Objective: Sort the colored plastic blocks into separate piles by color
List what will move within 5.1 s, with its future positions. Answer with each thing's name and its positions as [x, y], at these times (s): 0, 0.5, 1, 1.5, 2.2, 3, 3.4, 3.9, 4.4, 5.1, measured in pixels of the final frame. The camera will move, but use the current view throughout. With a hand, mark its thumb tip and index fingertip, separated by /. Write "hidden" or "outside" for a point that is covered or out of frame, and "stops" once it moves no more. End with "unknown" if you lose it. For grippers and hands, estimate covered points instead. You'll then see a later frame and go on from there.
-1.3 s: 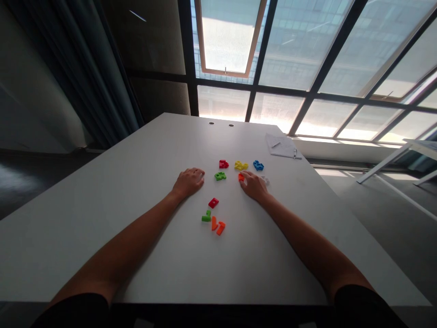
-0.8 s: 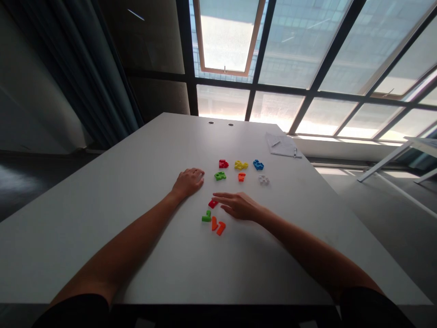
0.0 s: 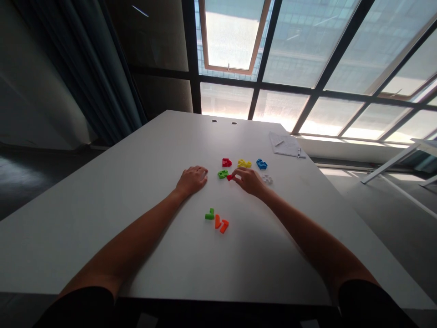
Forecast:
red plastic block: [230, 177] [226, 159] stops
orange plastic block: [224, 226] [224, 226] [224, 226] [223, 226] [251, 186] stops
orange plastic block: [217, 221] [217, 221] [217, 221] [217, 221] [217, 221] [217, 221] [227, 206] [230, 197] [252, 175] [249, 177]
right hand: [232, 178]/[231, 178] [227, 159]/[225, 159] [231, 158]/[227, 158] [221, 234]/[223, 218] [250, 187]/[252, 183] [227, 222]/[220, 215] [228, 215]/[224, 212] [233, 202]/[231, 198] [255, 179]/[254, 176] [252, 179]/[248, 175]

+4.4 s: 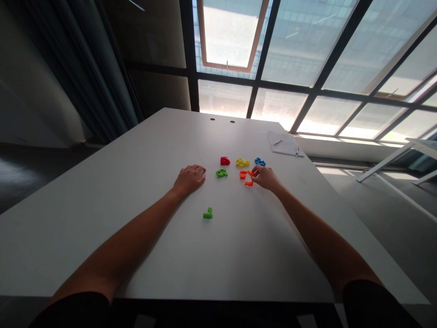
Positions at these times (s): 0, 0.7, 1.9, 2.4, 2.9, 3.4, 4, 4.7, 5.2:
right hand: [253, 178]/[252, 175] [250, 178]/[247, 174] [251, 175]/[245, 167] [245, 186]/[243, 169] [246, 183]/[244, 176] [245, 183]/[244, 167] [248, 183]/[240, 166] [246, 184]/[240, 174] [216, 209]/[206, 212]

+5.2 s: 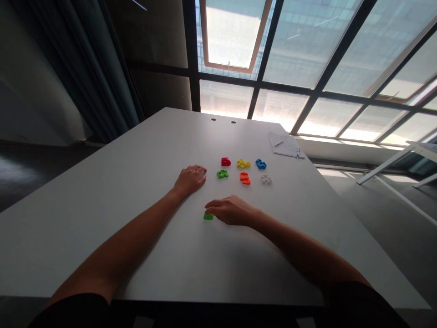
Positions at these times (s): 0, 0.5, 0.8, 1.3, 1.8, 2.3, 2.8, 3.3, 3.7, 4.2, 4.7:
green L-shaped block: [208, 216] [220, 191] [218, 180] stops
left hand: [204, 176]/[206, 171] [204, 176]/[206, 172] [204, 176]/[206, 172] [204, 176]/[206, 172] [204, 176]/[206, 172] [204, 176]/[206, 171] [204, 176]/[206, 172] [204, 176]/[206, 172] [204, 176]/[206, 171] [203, 172]/[206, 168] [219, 224]/[225, 194]
right hand: [216, 211]/[206, 213] [224, 190]/[220, 189] [222, 181]/[220, 182] [224, 179]/[223, 179] [224, 182]/[221, 180] [223, 197]/[222, 197] [196, 266]/[187, 267] [220, 212]/[225, 215] [221, 210]/[222, 213] [222, 208]/[224, 212] [237, 224]/[236, 193]

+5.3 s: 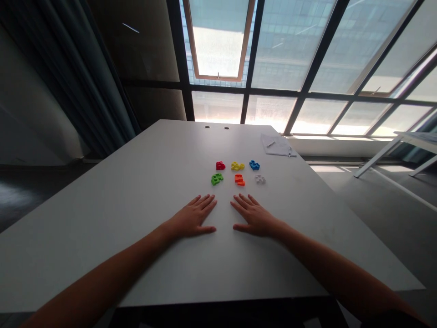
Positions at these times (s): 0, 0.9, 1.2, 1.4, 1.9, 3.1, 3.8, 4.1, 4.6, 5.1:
bunch of colored plastic blocks: [238, 173] [238, 173] [238, 172] [237, 172] [237, 172] [201, 170] [181, 173] stops
left hand: [214, 230]/[219, 202] [261, 181]/[260, 170] [271, 178]/[265, 164] [270, 176]/[262, 165] [272, 179]/[264, 169] [220, 174]/[217, 166] [197, 171]/[200, 169] [199, 169]/[201, 167] [211, 196]/[212, 188] [216, 202]/[218, 196]
right hand: [233, 229]/[230, 203] [241, 213]/[241, 218] [240, 215]/[240, 219] [239, 215]/[239, 220] [240, 216]/[241, 220] [240, 214]/[238, 218] stops

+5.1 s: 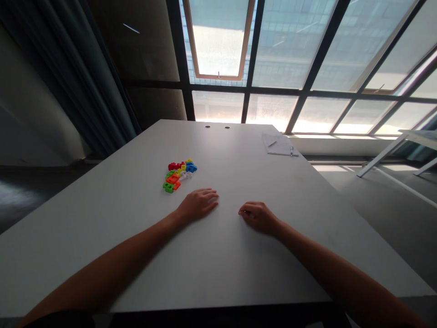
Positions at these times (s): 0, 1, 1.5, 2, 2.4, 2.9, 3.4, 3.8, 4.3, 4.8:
bunch of colored plastic blocks: [179, 175] [179, 175] [179, 175] [179, 174] [179, 176] [181, 178] [182, 181] [203, 187] [215, 196] [214, 196]
blue plastic block: hidden hidden hidden hidden hidden hidden hidden [217, 177] [233, 181] [233, 181]
left hand: [217, 203]/[218, 197] [224, 209]/[225, 191] [219, 201]/[222, 189] [197, 168]/[192, 161] unknown
right hand: [242, 213]/[240, 217] [235, 205]/[237, 188] stops

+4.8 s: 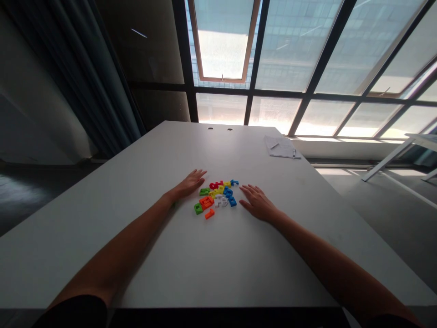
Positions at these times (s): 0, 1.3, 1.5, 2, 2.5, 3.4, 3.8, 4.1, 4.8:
bunch of colored plastic blocks: [216, 197] [228, 202] [230, 204] stops
blue plastic block: [235, 182] [250, 189] [250, 189] [251, 187] [254, 180] [260, 159] stops
blue plastic block: [228, 192] [228, 192] [249, 200] [249, 201] [249, 201] [249, 201] [248, 201] [263, 184] [270, 163]
left hand: [205, 179]/[207, 172] [222, 197]/[226, 185] [231, 196]/[233, 186] [210, 190]/[213, 188] stops
right hand: [239, 201]/[239, 188] [257, 190]/[248, 185] [254, 191]/[246, 188] [253, 188]/[252, 186] [257, 186]/[255, 181] [259, 174]/[259, 167] [247, 206]/[249, 199] [263, 187]/[261, 184] [271, 165]/[270, 162]

